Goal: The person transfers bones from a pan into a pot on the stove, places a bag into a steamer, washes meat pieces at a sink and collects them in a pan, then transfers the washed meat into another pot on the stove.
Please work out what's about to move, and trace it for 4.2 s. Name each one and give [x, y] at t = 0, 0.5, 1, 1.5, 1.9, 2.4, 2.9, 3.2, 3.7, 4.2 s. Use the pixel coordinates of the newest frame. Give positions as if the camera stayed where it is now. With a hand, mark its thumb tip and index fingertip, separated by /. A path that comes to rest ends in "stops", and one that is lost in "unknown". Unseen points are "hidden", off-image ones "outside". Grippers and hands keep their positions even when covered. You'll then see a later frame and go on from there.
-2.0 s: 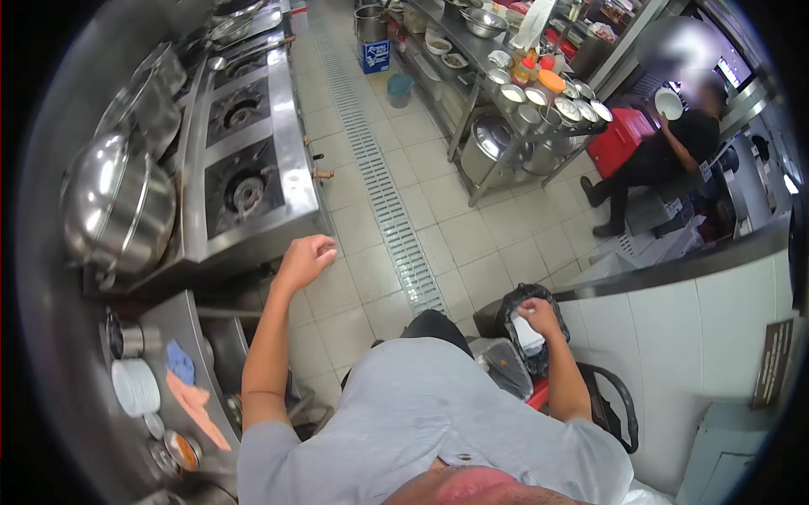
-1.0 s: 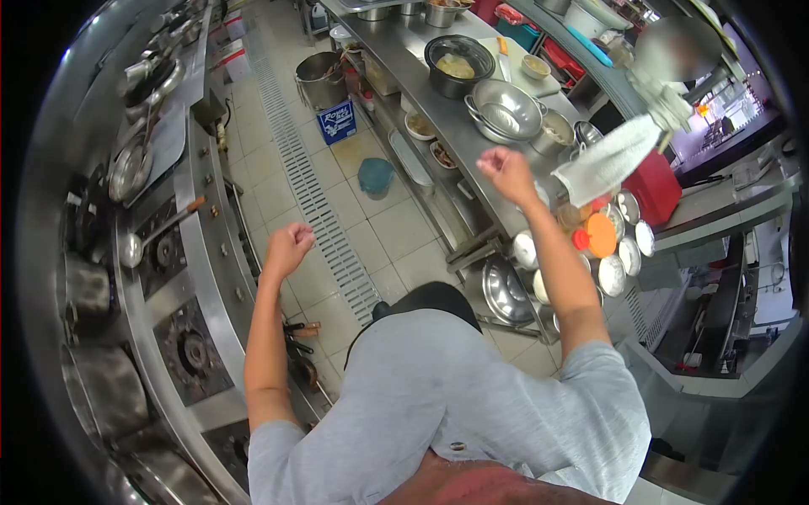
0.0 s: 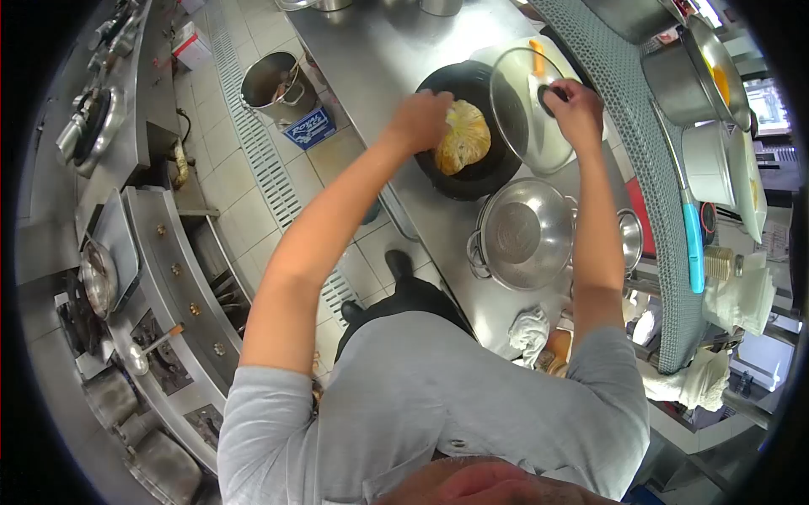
glass lid with black knob: [536, 107] [548, 134] [475, 129] [459, 136] [436, 468] hidden hidden hidden hidden hidden
plastic bag of yellow food: [461, 136] [461, 136] [269, 196] [272, 440] outside outside outside outside outside outside
left hand: [441, 124]/[442, 105] [464, 111]/[461, 101] [240, 194]/[233, 184] [266, 466]/[256, 464] outside outside outside outside outside outside
right hand: [546, 95]/[553, 88] [558, 122]/[566, 115] [476, 120]/[481, 105] [445, 125]/[454, 96] [262, 455]/[257, 448] outside outside outside outside unknown

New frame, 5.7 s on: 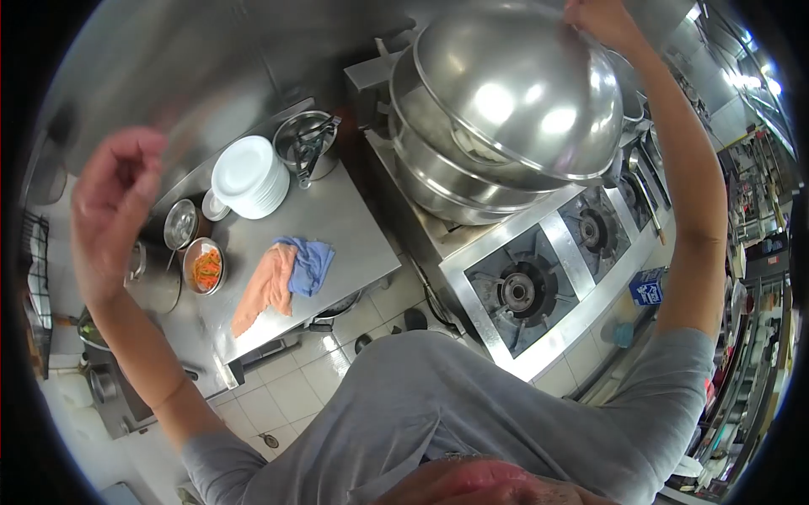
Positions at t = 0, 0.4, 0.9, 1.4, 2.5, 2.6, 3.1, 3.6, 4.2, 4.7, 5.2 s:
domed steel steamer lid: [518, 88] [500, 103] [494, 99] [501, 87] stops
left hand: [149, 176]/[157, 149] [153, 316]/[148, 294] [160, 359]/[152, 337] [253, 347]/[256, 331] [382, 489]/[377, 477] [351, 492]/[344, 480] [221, 485]/[223, 479] [127, 425]/[132, 423] [148, 367]/[140, 359] [167, 368]/[164, 360] [148, 361]/[149, 357]
right hand: [577, 16]/[575, 16] [539, 23]/[547, 27] [534, 26]/[540, 31] [637, 315]/[628, 310] [561, 377]/[559, 372] [533, 398]/[528, 399] [362, 371]/[367, 372] [170, 387]/[164, 378] [157, 388]/[155, 383] [126, 362]/[128, 360] [140, 354]/[142, 358]

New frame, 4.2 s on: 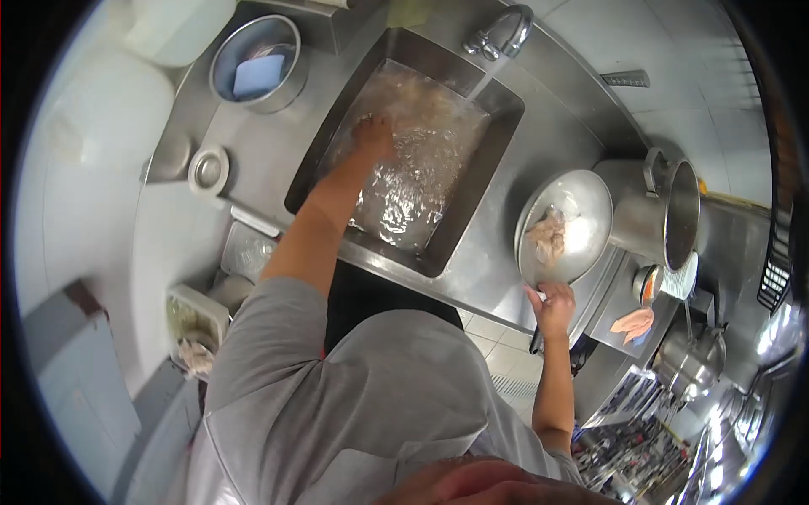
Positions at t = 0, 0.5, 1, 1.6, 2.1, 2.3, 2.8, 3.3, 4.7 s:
small slender meat piece: hidden hidden [420, 146] [367, 146] [355, 161] [355, 164] [352, 166] [428, 122] [469, 94]
left hand: [395, 148]/[387, 117] [398, 168]/[399, 152] [409, 143]/[413, 140] [353, 126]/[362, 125] [337, 140]/[348, 137] [333, 141]/[347, 137] [331, 142]/[345, 139] [429, 113]/[428, 115] [475, 97]/[475, 93]
right hand: [529, 292]/[541, 289] [446, 142]/[445, 139] [431, 135]/[425, 141] [391, 157]/[395, 159] [389, 159]/[394, 161] [389, 159]/[395, 161] [391, 160]/[397, 161] [387, 162]/[388, 160] [465, 433]/[464, 430]

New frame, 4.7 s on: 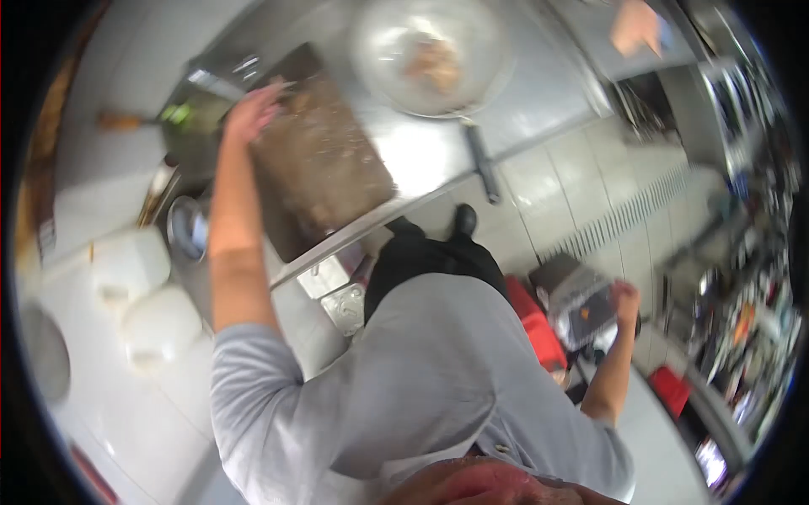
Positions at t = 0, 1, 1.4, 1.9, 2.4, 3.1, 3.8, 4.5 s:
small slender meat piece: [274, 91] [397, 44] stops
large pale meat piece: hidden hidden hidden [310, 134] [244, 114] [244, 106] [248, 89] [239, 115]
left hand: [265, 94]/[270, 89] [294, 39]/[301, 40] [321, 133]/[312, 123] [310, 125]/[326, 125] [242, 95]/[258, 90] [248, 79]/[275, 76] [260, 64]/[278, 63] [235, 95]/[262, 87]
right hand: [614, 285]/[613, 284] [492, 179]/[494, 165] [435, 197]/[434, 183] [256, 109]/[254, 113] [255, 80]/[260, 91] [245, 96]/[252, 84] [257, 88]/[256, 69] [250, 85]/[252, 90]

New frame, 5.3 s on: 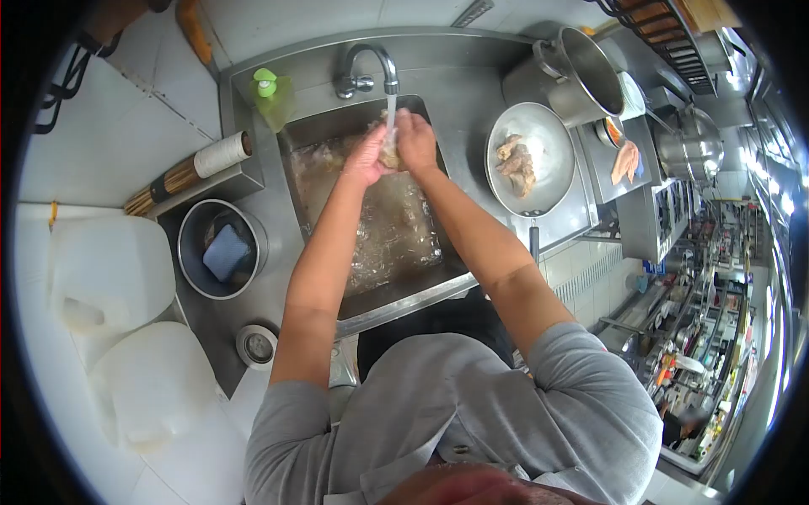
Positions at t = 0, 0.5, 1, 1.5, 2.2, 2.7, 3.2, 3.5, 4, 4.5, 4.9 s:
large pale meat piece: [389, 143] [394, 137] [389, 141] [365, 126] [540, 162] stops
left hand: [387, 118]/[399, 124] [389, 118]/[404, 121] [378, 117]/[394, 122] [334, 124]/[359, 140] [358, 280]/[352, 277] [379, 128]/[389, 132] [373, 110]/[394, 120] [375, 121]/[389, 130] [374, 130]/[375, 127] [374, 126]/[388, 122] [379, 123]/[391, 121]
right hand: [402, 113]/[401, 119] [402, 120]/[411, 125] [392, 126]/[400, 119] [375, 103]/[366, 107] [555, 151]/[556, 144] [471, 139]/[480, 123] [398, 123]/[390, 119] [398, 124]/[384, 127] [404, 114]/[392, 125] [395, 128]/[390, 124] [403, 127]/[387, 134]

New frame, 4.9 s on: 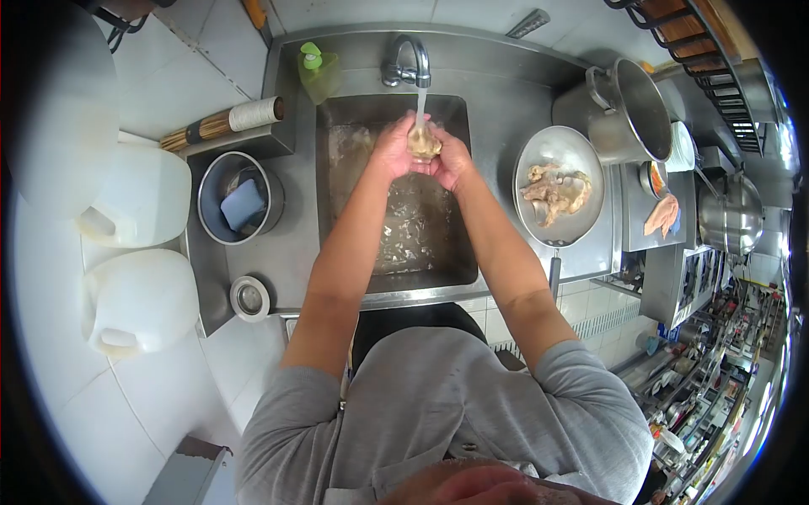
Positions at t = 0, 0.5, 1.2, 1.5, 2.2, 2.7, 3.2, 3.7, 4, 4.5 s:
meat chunk with yellowish skin: [423, 143] [419, 133] [483, 138] [555, 157] stops
rounded yellowish meat chunk: hidden hidden hidden hidden [412, 174] [423, 157] [427, 141] [424, 134] [411, 135] [432, 133]
left hand: [412, 115]/[426, 116] [408, 111]/[423, 121] [435, 104]/[439, 116] [388, 136]/[380, 123] [426, 161]/[423, 168] [409, 125]/[419, 130] [426, 108]/[437, 125] [420, 115]/[420, 114] [410, 116]/[420, 117] [426, 138]/[429, 112]
right hand: [435, 124]/[419, 128] [413, 128]/[417, 120] [506, 133]/[507, 122] [581, 176]/[594, 162] [511, 248]/[514, 240] [411, 117]/[403, 122] [449, 122]/[434, 133] [442, 106]/[421, 119] [418, 114]/[421, 109] [439, 132]/[441, 119]

